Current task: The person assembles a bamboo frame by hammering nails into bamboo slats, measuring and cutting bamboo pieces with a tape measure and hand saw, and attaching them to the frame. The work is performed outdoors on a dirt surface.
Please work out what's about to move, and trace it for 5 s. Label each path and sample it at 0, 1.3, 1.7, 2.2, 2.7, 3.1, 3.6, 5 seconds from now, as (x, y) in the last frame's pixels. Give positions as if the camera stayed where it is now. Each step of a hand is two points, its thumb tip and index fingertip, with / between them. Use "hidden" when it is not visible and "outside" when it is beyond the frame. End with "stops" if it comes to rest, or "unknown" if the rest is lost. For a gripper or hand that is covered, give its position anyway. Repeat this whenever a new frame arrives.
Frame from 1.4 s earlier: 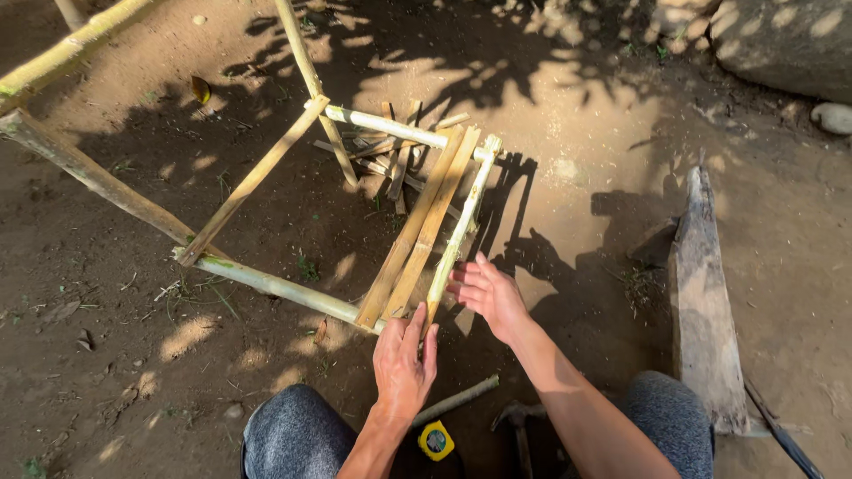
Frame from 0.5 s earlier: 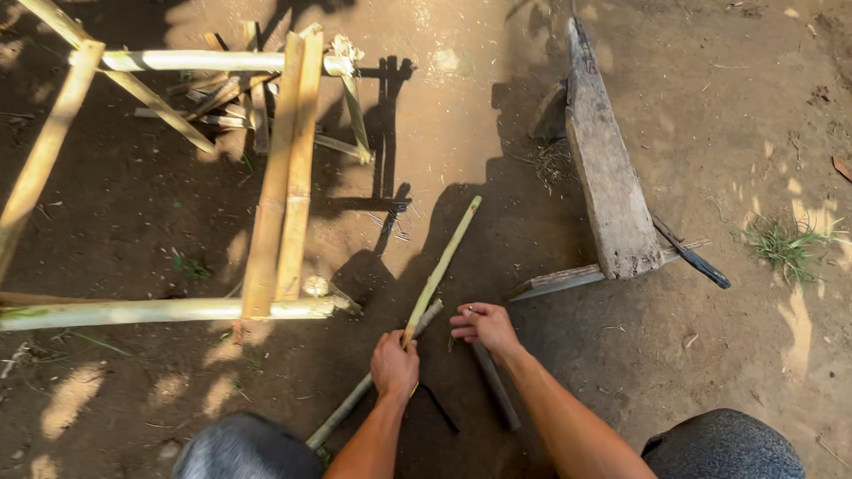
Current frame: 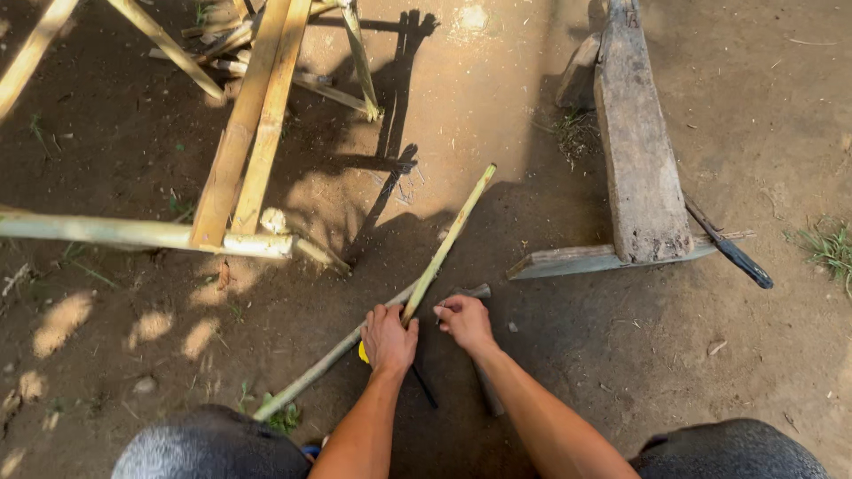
short pale green bamboo stick: (447, 245) (458, 271) (458, 271) (458, 271) (458, 256) (468, 248) (472, 217) (489, 252)
yellow tape measure: (365, 351) (429, 327) (455, 324) (471, 355) (489, 359) (491, 348) (485, 361) (509, 325)
left hand: (415, 322)/(401, 309) (418, 298)/(426, 305) (438, 306)/(439, 293) (394, 263)/(389, 256) (426, 294)/(408, 278) (440, 288)/(429, 289) (469, 275)/(464, 279) (445, 294)/(458, 326)
right hand: (439, 311)/(442, 308) (432, 312)/(428, 297) (455, 303)/(447, 300) (448, 332)/(452, 338) (477, 326)/(469, 340) (485, 312)/(474, 325) (470, 331)/(463, 341) (503, 278)/(491, 292)

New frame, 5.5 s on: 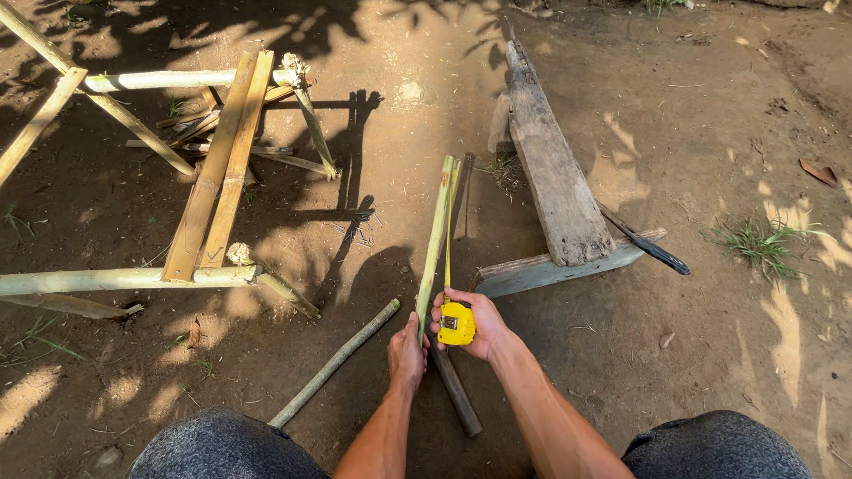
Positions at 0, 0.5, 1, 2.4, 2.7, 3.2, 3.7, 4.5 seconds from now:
short pale green bamboo stick: (433, 250) (440, 255) (381, 239) (352, 225) (362, 245) (395, 247) (393, 197) (500, 208)
yellow tape measure: (455, 325) (449, 330) (430, 383) (442, 385) (407, 377) (404, 355) stops
left hand: (411, 313)/(424, 345) (418, 313)/(436, 332) (382, 280)/(405, 296) (374, 277)/(399, 298) (380, 283)/(400, 304) (411, 290)/(432, 302) (428, 266)/(427, 266) (546, 242)/(561, 225)
right hand: (449, 288)/(439, 302) (447, 293)/(433, 311) (417, 344)/(407, 369) (436, 331)/(438, 356) (409, 356)/(418, 356) (437, 306)/(431, 324) (441, 269)/(439, 293) (574, 236)/(571, 245)

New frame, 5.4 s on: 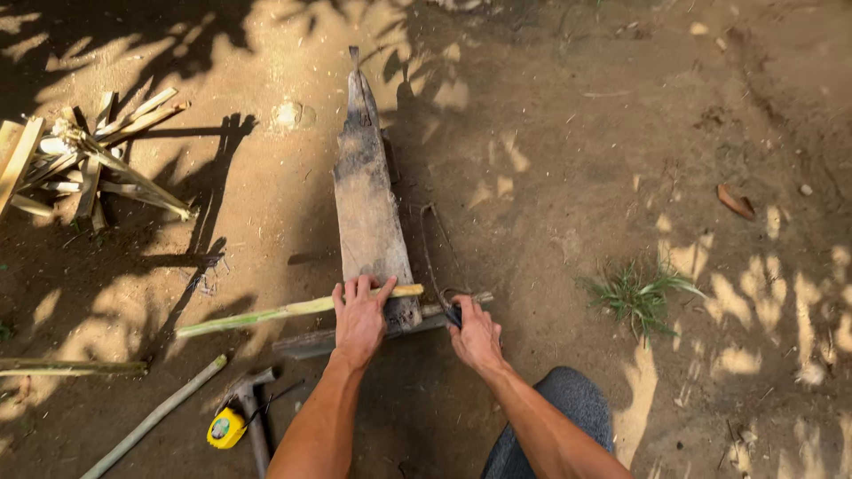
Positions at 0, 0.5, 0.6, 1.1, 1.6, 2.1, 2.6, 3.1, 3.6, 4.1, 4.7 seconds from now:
short pale green bamboo stick: (301, 309) (301, 301) (302, 305) (305, 319) (296, 311) (296, 311) (331, 305) (324, 308) (295, 312) (294, 306) (292, 304)
black-handled hacksaw: (438, 263) (456, 239) (448, 254) (425, 291) (428, 280) (423, 290) (425, 289) (426, 294) (425, 287) (423, 287) (423, 303)
left hand: (376, 309)/(393, 278) (378, 303)/(394, 272) (379, 303)/(394, 273) (397, 303)/(406, 285) (410, 298)/(406, 289) stops
right hand: (454, 328)/(458, 300) (467, 303)/(469, 314) (459, 319)/(459, 334) (433, 352)/(437, 373) (434, 353)/(439, 375) (429, 358)/(433, 378) (431, 362)/(435, 385) (434, 364)/(437, 387) (431, 354)/(436, 374) (429, 358)/(433, 379) (428, 371)/(431, 390)

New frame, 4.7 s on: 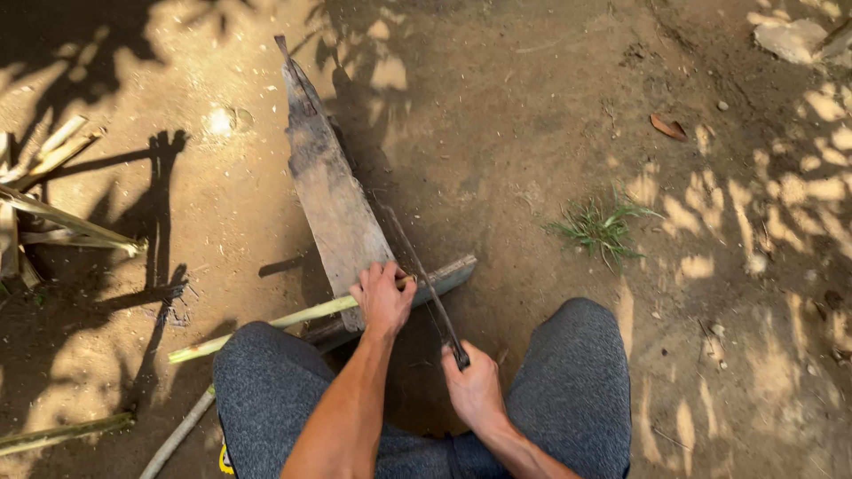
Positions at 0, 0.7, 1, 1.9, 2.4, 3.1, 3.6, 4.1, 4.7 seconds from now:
black-handled hacksaw: (426, 285) (422, 278) (421, 278) (429, 284) (434, 295) (426, 279) (436, 299) (437, 285) (423, 260)
right hand: (447, 348)/(454, 365) (442, 343)/(450, 362) (441, 339)/(450, 357) (445, 349)/(451, 367) (449, 357)/(455, 374) (444, 342)/(453, 360) (454, 356)/(463, 376) (454, 353)/(459, 369) (438, 321)/(446, 340)

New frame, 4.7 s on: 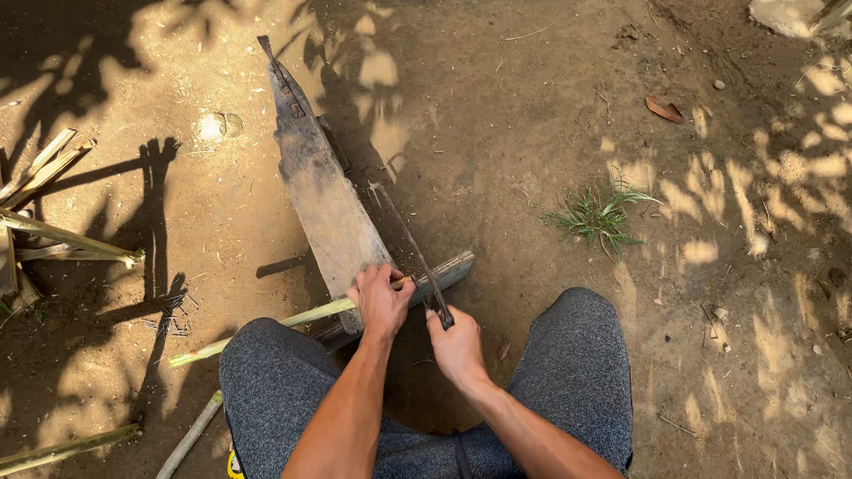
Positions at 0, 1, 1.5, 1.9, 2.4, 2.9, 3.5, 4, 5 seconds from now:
black-handled hacksaw: (414, 254) (428, 293) (416, 257) (422, 276) (414, 261) (414, 259) (409, 253) (409, 248) (413, 262)
right hand: (432, 315)/(441, 333) (447, 345)/(455, 363) (433, 317)/(441, 334) (444, 337)/(453, 355) (436, 326)/(442, 341) (434, 318)/(441, 331) (429, 313)/(437, 329) (427, 305)/(435, 320) (431, 322)/(438, 336)

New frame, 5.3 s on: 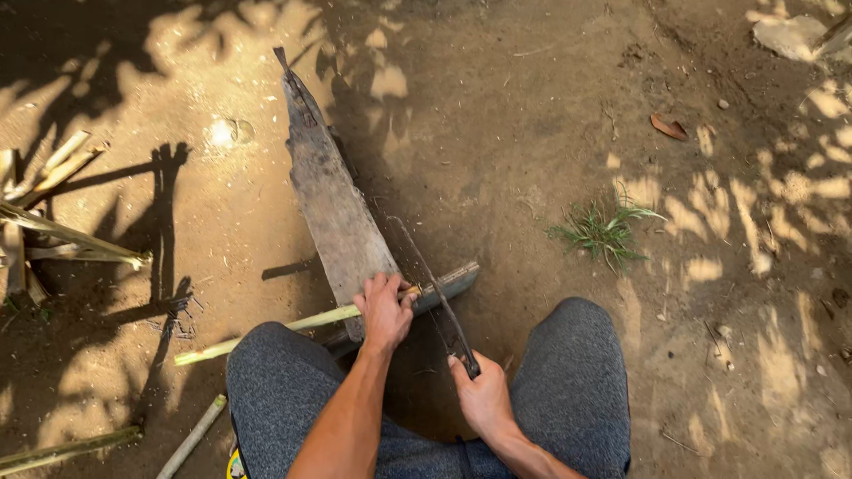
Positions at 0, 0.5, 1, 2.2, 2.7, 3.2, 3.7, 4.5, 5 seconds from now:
black-handled hacksaw: (437, 294) (438, 294) (436, 289) (425, 274) (426, 280) (424, 281) (426, 275) (437, 298) (437, 292)
right hand: (452, 357)/(459, 376) (451, 353)/(457, 375) (450, 355)/(458, 374) (437, 333)/(446, 351) (437, 336)/(447, 354) (435, 331)/(445, 351) (437, 333)/(447, 354) (448, 362)/(455, 382) (446, 357)/(454, 379)

